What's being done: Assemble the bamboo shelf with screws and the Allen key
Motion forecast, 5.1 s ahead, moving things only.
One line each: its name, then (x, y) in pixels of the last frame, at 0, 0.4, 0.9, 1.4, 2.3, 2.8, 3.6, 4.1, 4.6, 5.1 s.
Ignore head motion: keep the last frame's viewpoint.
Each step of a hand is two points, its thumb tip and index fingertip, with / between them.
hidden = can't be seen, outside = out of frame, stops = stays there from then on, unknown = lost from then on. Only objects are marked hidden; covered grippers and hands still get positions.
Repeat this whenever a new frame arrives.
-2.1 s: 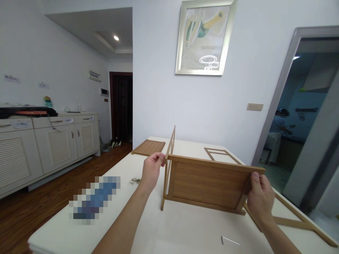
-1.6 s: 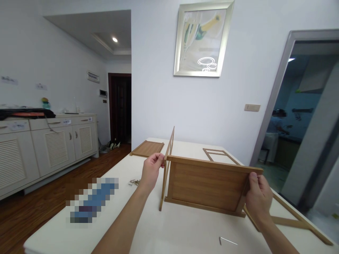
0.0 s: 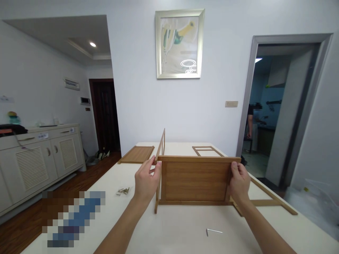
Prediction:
silver Allen key: (213, 231) (213, 231) (213, 231) (213, 231) (213, 231) (213, 231) (198, 199) (145, 155) (148, 158) (149, 159)
left hand: (161, 164)/(158, 156) (154, 156)/(156, 150) (159, 155)/(162, 158) (156, 155)/(158, 152) (155, 156)/(154, 162) (196, 214)/(196, 215) (186, 199)/(195, 193) (140, 158)/(146, 153) (141, 160)/(147, 158) (141, 161)/(146, 158)
right hand: (235, 162)/(231, 169) (236, 162)/(232, 170) (237, 163)/(232, 169) (236, 162)/(231, 169) (235, 163)/(232, 171) (235, 164)/(231, 170) (230, 164)/(229, 169) stops

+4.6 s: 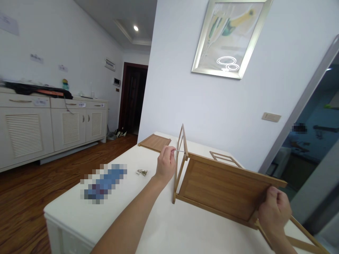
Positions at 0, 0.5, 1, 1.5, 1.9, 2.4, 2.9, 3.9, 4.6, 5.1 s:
bamboo shelf panel: (225, 190) (225, 190) (223, 187) (223, 187) (223, 187) (221, 187) (222, 187) (224, 186) (219, 184) (219, 182)

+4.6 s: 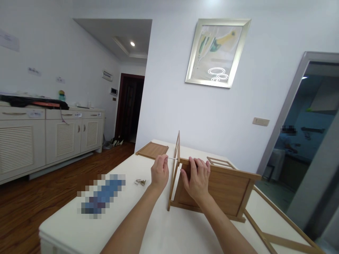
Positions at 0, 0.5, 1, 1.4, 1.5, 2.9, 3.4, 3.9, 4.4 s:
bamboo shelf panel: (214, 189) (214, 187) (209, 185) (210, 184) (211, 184) (209, 184) (211, 185) stops
left hand: (166, 159)/(169, 157) (165, 159)/(169, 157) (165, 158)/(167, 157) (165, 159)/(168, 157) (165, 159)/(168, 157) (166, 155)/(168, 154) (167, 155)/(169, 157) (169, 153)/(167, 151) (168, 154)/(168, 154)

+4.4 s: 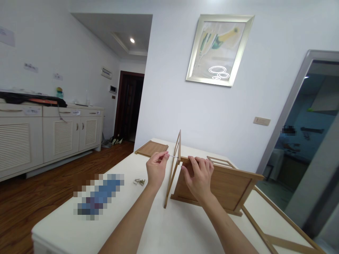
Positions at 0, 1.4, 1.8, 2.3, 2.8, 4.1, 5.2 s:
bamboo shelf panel: (214, 186) (218, 185) (220, 191) (221, 192) (221, 192) (219, 190) (220, 190)
left hand: (168, 153)/(169, 153) (168, 155)/(170, 154) (170, 154)/(170, 152) (171, 152)/(170, 157) (172, 153)/(170, 154) (169, 152)/(168, 153) (153, 186)/(157, 182)
right hand: (186, 166)/(189, 157) (196, 164)/(189, 159) (198, 161)/(192, 159) (197, 163)/(191, 160) stops

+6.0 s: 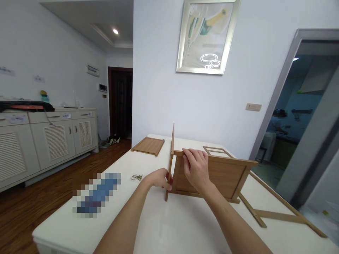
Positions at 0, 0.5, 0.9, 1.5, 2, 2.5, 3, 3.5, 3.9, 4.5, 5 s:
left hand: (170, 189)/(170, 186) (175, 189)/(174, 188) (156, 177)/(159, 171) (137, 177)/(140, 177) (140, 175)/(142, 176) (159, 179)/(160, 179) (166, 186)/(166, 186) (169, 186)/(166, 185) stops
right hand: (187, 157)/(182, 150) (196, 159)/(198, 149) (195, 158)/(198, 154) (194, 158)/(198, 154) (195, 158)/(197, 153) (195, 158)/(198, 153) (196, 159)/(198, 150) (198, 162)/(201, 149) (190, 189)/(185, 180) (182, 194)/(178, 186) (183, 193)/(175, 180)

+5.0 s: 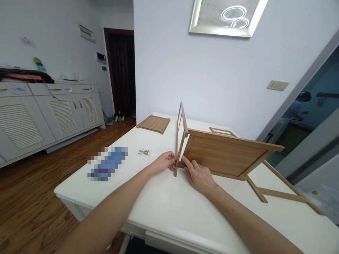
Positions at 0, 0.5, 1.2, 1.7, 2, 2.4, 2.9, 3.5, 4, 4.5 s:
bamboo shelf panel: (224, 155) (223, 154) (222, 155) (218, 156) (217, 155) (212, 150) (218, 151) (219, 150) (221, 150) (223, 149)
silver Allen key: (159, 159) (159, 159) (159, 159) (159, 159) (159, 159) (163, 159) (168, 159) (174, 160) (173, 159) hidden
left hand: (178, 159)/(175, 160) (178, 161)/(176, 161) (178, 160)/(177, 161) (179, 162)/(176, 162) (177, 160)/(176, 160) (177, 154)/(175, 154) (172, 156)/(172, 157) (171, 161)/(175, 161) stops
right hand: (189, 169)/(183, 157) (189, 169)/(184, 157) (188, 170)/(184, 158) (223, 171)/(226, 171) (247, 166)/(252, 162) (240, 166)/(240, 166) (242, 165)/(241, 166) (241, 165)/(241, 167) stops

